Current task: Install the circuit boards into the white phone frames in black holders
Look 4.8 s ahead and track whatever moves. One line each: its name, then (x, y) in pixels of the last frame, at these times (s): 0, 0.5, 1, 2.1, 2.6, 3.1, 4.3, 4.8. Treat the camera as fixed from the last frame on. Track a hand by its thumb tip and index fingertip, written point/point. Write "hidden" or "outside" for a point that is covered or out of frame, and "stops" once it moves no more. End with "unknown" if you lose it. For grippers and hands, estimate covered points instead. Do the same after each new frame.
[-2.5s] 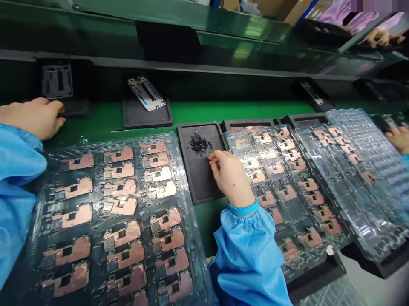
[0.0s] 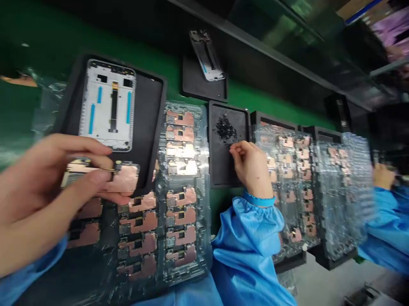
copper-covered circuit board: hidden (128, 183) (132, 184) (127, 195) (127, 192) (158, 190) (132, 96) (103, 95)
right hand: (236, 151)/(232, 151) (161, 181)/(160, 180) (160, 180)/(161, 179) (148, 186)/(162, 186) (148, 184)/(156, 182) (143, 216)/(172, 183) (125, 101)/(123, 88) (107, 104)/(101, 97)

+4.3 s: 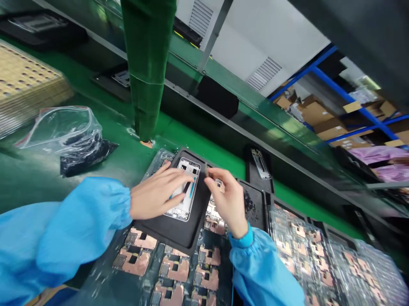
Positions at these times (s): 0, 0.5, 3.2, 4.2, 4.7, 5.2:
copper-covered circuit board: (212, 177) (187, 165) hidden hidden hidden hidden
black holder tray: (116, 82) (116, 82) (171, 98) (212, 125) (159, 253) (88, 253)
white phone frame: (123, 78) (123, 78) (170, 94) (211, 120) (162, 218) (94, 222)
left hand: (184, 192)/(194, 180) (168, 201)/(192, 188) (184, 128)/(183, 120) (197, 146)/(200, 147) outside outside
right hand: (207, 178)/(207, 172) (187, 170)/(185, 166) (254, 218)/(248, 218) (257, 219)/(254, 222) (254, 221)/(252, 217) (249, 223)/(246, 218)

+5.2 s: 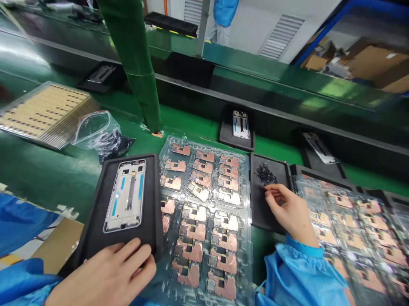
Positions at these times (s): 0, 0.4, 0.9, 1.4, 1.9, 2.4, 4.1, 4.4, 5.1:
black holder tray: (123, 212) (120, 216) (160, 222) (162, 213) stops
white phone frame: (126, 195) (124, 202) (166, 206) stops
copper-covered circuit board: (204, 156) (204, 156) (204, 156) (207, 158) (199, 165) (200, 165) hidden (209, 168) (199, 173)
left hand: (130, 276)/(147, 267) outside/(138, 302) (165, 291)/(166, 287) (204, 157)/(203, 156) (200, 160)/(208, 157) (205, 159)/(210, 153) unknown
right hand: (267, 194)/(265, 190) (265, 194)/(264, 190) (271, 194)/(265, 191) (267, 184)/(266, 183) (212, 161)/(213, 164) (215, 160)/(227, 166) unknown

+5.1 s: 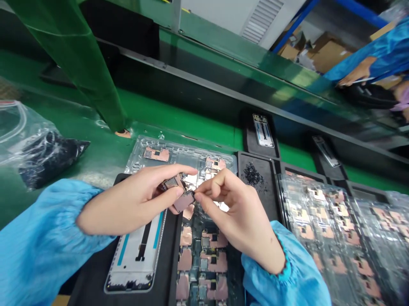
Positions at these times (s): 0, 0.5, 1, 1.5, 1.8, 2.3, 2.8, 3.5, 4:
copper-covered circuit board: (178, 193) (179, 192) (180, 190) (180, 191) (182, 194) (175, 204) (174, 201) (185, 183) (156, 192)
left hand: (185, 187)/(199, 168) (186, 186)/(198, 166) (183, 187)/(198, 169) (183, 188)/(199, 169) (182, 190)/(201, 173) (180, 198)/(197, 181) (182, 195)/(201, 181) (178, 190)/(179, 181) (123, 246)/(144, 240)
right hand: (200, 194)/(218, 199) (202, 194)/(215, 198) (202, 194)/(214, 198) (201, 195)/(213, 203) (199, 194)/(213, 201) (191, 209)/(210, 202) (190, 203)/(208, 197) (191, 197)/(197, 178) (159, 200)/(152, 191)

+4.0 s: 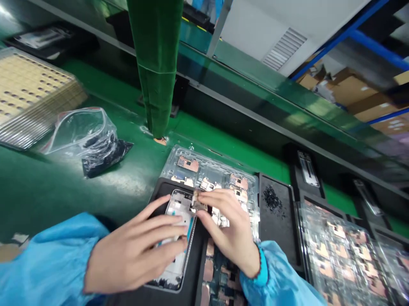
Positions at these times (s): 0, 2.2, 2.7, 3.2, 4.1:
black holder tray: (163, 251) hidden hidden hidden (259, 146)
white phone frame: (173, 241) hidden hidden hidden (264, 139)
copper-covered circuit board: (199, 202) hidden hidden hidden (295, 136)
copper-covered circuit board: (210, 184) (210, 184) (210, 184) (210, 184) (215, 202)
right hand: (200, 209)/(197, 200) (299, 226)/(300, 207) (275, 216)/(269, 215) (274, 212)/(269, 216) (240, 202)/(236, 206)

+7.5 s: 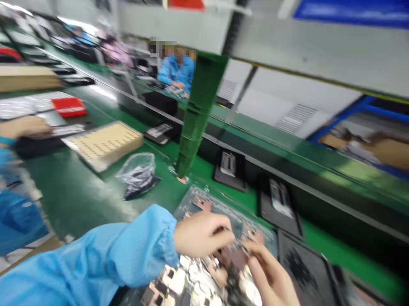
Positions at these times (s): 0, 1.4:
copper-covered circuit board: (233, 253) (262, 233)
left hand: (233, 237)/(225, 244) (236, 193)/(236, 186)

